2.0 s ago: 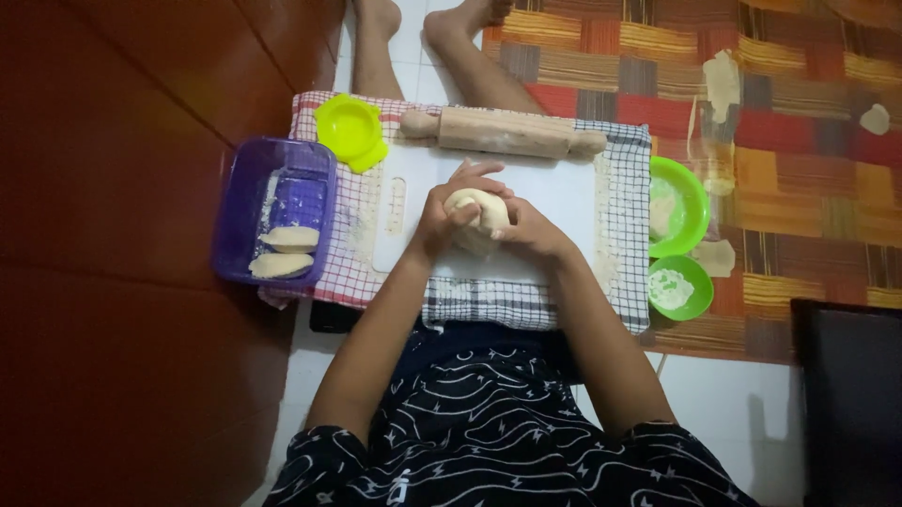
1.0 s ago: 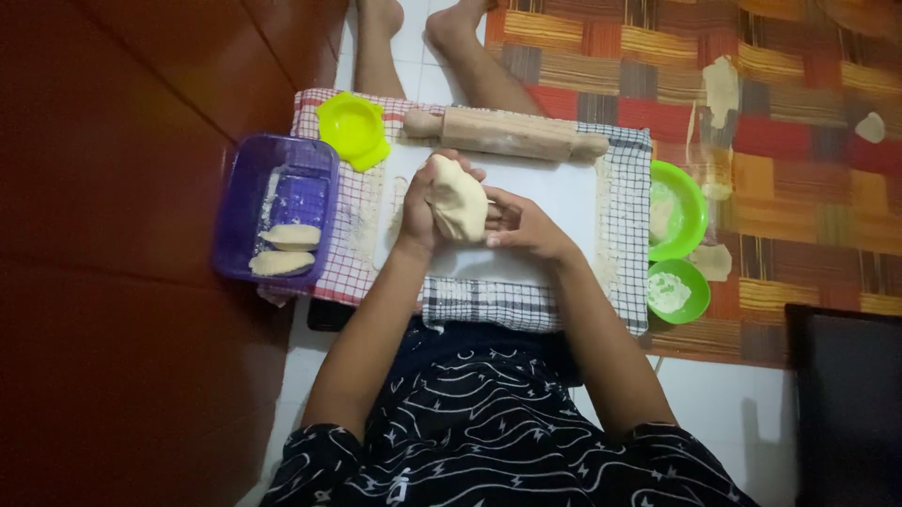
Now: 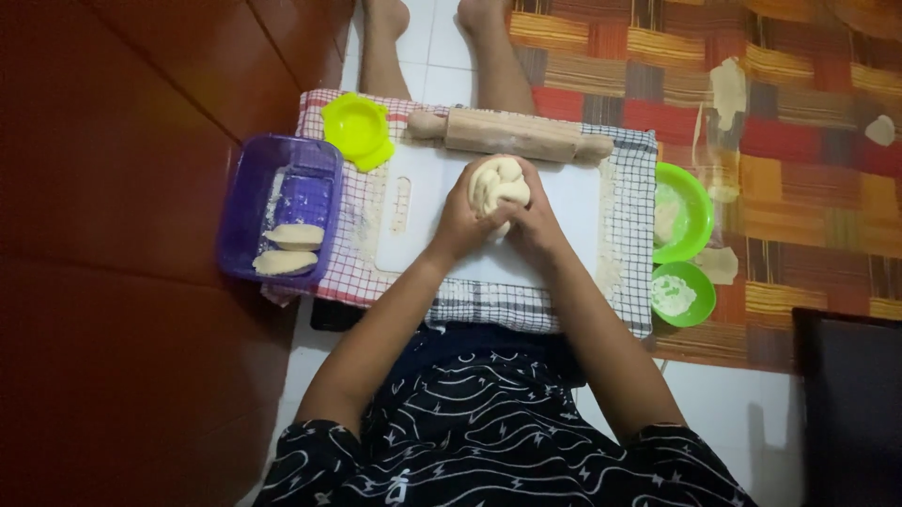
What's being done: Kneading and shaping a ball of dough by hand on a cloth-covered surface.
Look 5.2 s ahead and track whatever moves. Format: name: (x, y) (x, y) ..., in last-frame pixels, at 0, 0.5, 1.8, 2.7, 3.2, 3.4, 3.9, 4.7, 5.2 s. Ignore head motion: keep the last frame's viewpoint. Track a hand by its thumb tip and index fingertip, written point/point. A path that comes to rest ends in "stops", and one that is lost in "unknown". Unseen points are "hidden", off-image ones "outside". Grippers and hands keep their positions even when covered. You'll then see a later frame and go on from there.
ball of pale dough: (498, 193) (490, 190) (504, 203) (491, 215) (495, 212) (491, 210) (480, 194) (473, 196) (476, 201)
left hand: (521, 213)/(498, 159) (507, 192)/(494, 151) (488, 186)/(490, 137) (508, 223)/(502, 161) (516, 218)/(512, 182) (504, 203)/(507, 182) (448, 204)/(485, 152) (442, 158)/(484, 158) (460, 163)/(489, 166)
right hand: (497, 201)/(507, 156) (508, 192)/(500, 150) (546, 169)/(511, 163) (528, 182)/(486, 181) (537, 191)/(527, 151) (519, 196)/(507, 157) (473, 215)/(479, 176) (480, 200)/(468, 174) (483, 212)/(469, 172)

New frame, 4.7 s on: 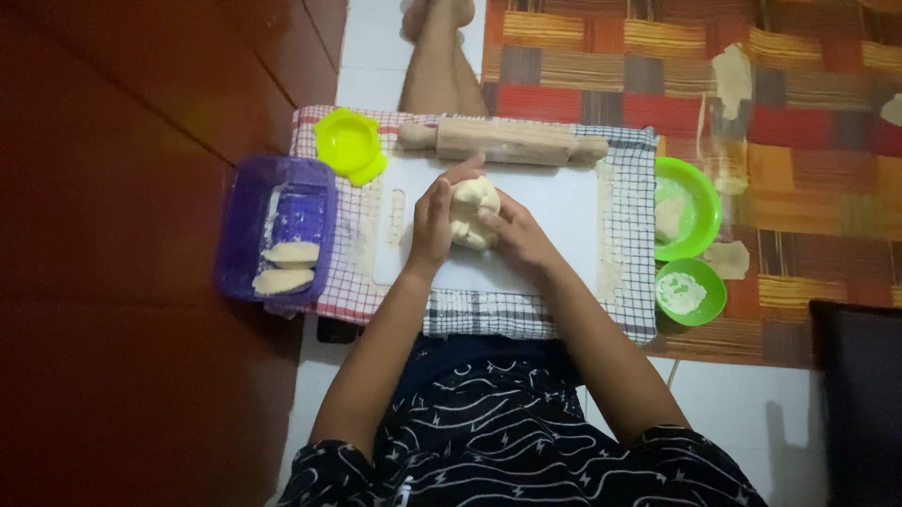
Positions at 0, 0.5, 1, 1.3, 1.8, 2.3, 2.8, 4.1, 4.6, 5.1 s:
ball of pale dough: (474, 213) (477, 217) (477, 213) (476, 212) (475, 214) (473, 215) (472, 217) (468, 216) (488, 217) (503, 229)
left hand: (440, 178)/(482, 174) (458, 181)/(487, 182) (479, 204)/(482, 159) (472, 198)/(476, 164) (466, 192)/(475, 173) (473, 198)/(474, 181) (476, 197)/(477, 189) (481, 213)/(450, 183) (455, 193)/(472, 189) (498, 184)/(483, 193)
right hand: (480, 216)/(467, 190) (484, 227)/(469, 188) (481, 210)/(473, 186) (475, 219)/(477, 183) (480, 214)/(474, 180) (477, 210)/(476, 184) (506, 198)/(491, 164) (489, 211)/(486, 166) (536, 172)/(478, 164) (526, 177)/(484, 181)

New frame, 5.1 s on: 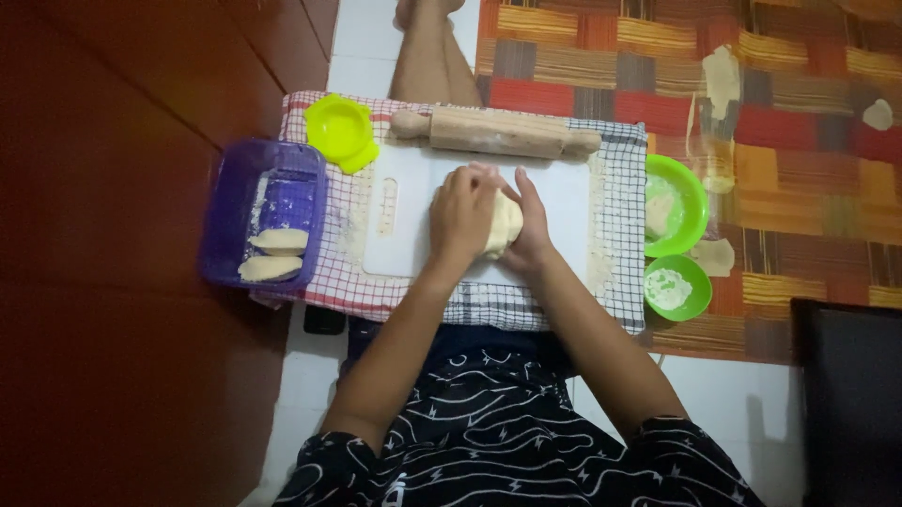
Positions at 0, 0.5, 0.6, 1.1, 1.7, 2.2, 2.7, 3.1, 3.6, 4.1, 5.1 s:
ball of pale dough: (499, 223) hidden hidden hidden (496, 210) (497, 223) (500, 218) (468, 204) (479, 234) (478, 249) (466, 231)
left hand: (496, 177)/(480, 186) (555, 176)/(508, 159) (553, 179)/(509, 165) (570, 191)/(510, 157) (498, 211)/(476, 176) (516, 238)/(508, 208) (478, 218)/(478, 168) (433, 181)/(447, 180) (435, 191)/(469, 211) (455, 208)/(465, 142) (427, 169)/(445, 198)
right hand: (524, 170)/(481, 174) (531, 179)/(486, 181) (535, 180)/(489, 182) (544, 179)/(490, 185) (556, 175)/(495, 165) (516, 171)/(499, 153) (550, 155)/(515, 189) (491, 182)/(476, 169) (534, 185)/(494, 219) (483, 218)/(459, 147) (448, 193)/(476, 190)

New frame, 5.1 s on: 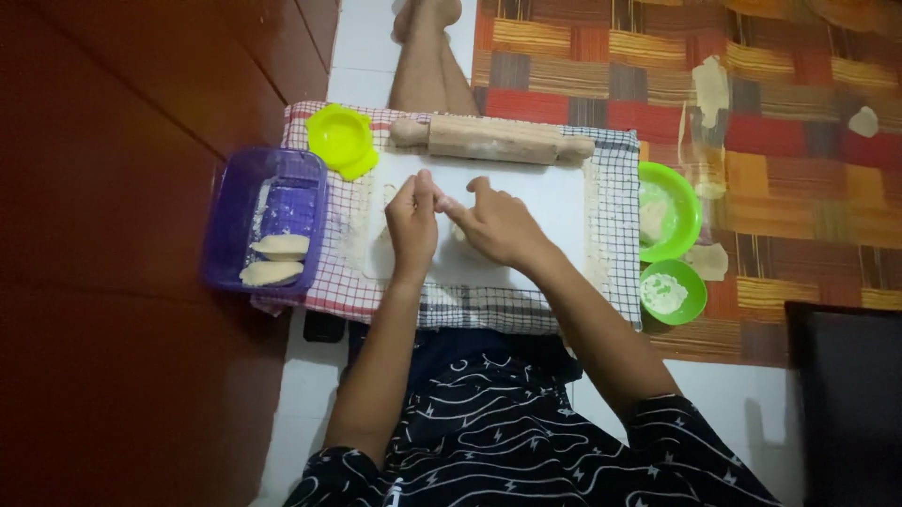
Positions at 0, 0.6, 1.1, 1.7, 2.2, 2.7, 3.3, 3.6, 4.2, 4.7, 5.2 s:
left hand: (424, 174)/(442, 203) (442, 181)/(457, 186) (458, 189)/(457, 186) (460, 191)/(462, 186) (480, 196)/(474, 198) (480, 201)/(477, 193) (433, 190)/(431, 184) (389, 186)/(382, 166) (385, 194)/(376, 173) (426, 204)/(378, 172) (390, 194)/(360, 179)
right hand: (444, 198)/(473, 194) (473, 186)/(469, 177) (477, 180)/(471, 175) (478, 196)/(479, 184) (497, 188)/(494, 179) (506, 200)/(501, 190) (478, 223)/(492, 196) (488, 215)/(499, 193) (477, 217)/(480, 192) (397, 235)/(406, 189) (380, 206)/(372, 210)

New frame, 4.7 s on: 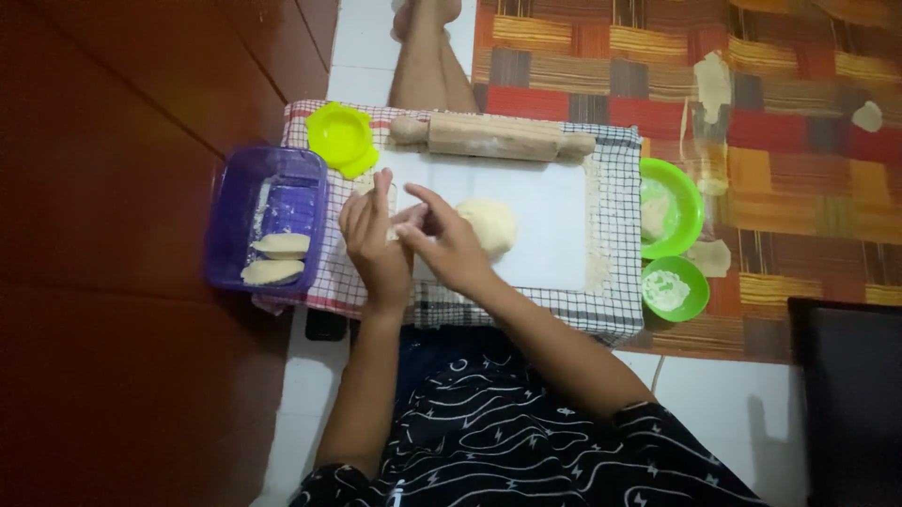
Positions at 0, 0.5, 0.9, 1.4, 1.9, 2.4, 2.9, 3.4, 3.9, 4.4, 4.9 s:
ball of pale dough: (483, 227) (483, 227) (483, 227) (469, 225) (475, 222) (523, 184) (468, 197) (476, 200) (472, 199) (473, 211) (470, 216)
left hand: (428, 203)/(380, 170) (393, 192)/(363, 178) (392, 200)/(378, 192) (378, 200)/(374, 192) (356, 199)/(374, 200) (447, 207)/(452, 185) (456, 175)/(453, 168) (483, 197)/(461, 156) (473, 188)/(470, 156) (448, 188)/(480, 167) (461, 203)/(477, 171)
right hand: (399, 233)/(409, 187) (382, 204)/(375, 209) (385, 197)/(372, 205) (454, 222)/(462, 201) (463, 251)/(470, 196) (532, 163)/(521, 161) (483, 199)/(502, 137) (483, 201)/(475, 172) (479, 204)/(477, 161) (471, 212)/(471, 179) (474, 216)/(472, 178)

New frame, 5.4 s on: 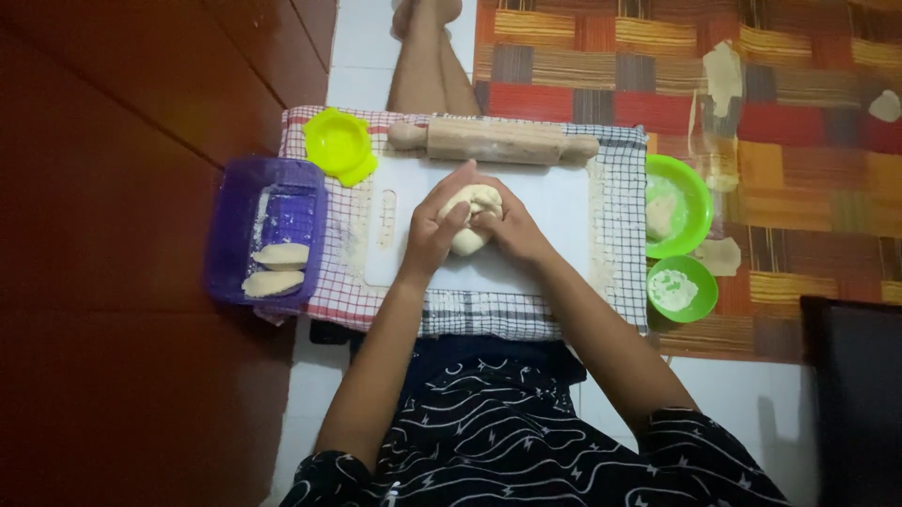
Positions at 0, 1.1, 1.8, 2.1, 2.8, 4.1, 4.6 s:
ball of pale dough: (471, 218) (459, 231) (462, 231) (468, 237) (472, 229) (466, 210) (454, 192)
left hand: (470, 206)/(474, 171) (493, 239)/(481, 196) (413, 193)/(478, 193) (456, 198)/(487, 201) (477, 208)/(489, 186) (456, 190)/(457, 173) (391, 205)/(433, 153)
right hand: (471, 219)/(467, 178) (461, 242)/(451, 213) (464, 235)/(454, 209) (468, 233)/(462, 199) (481, 230)/(466, 196) (503, 216)/(477, 157) (476, 225)/(467, 172)

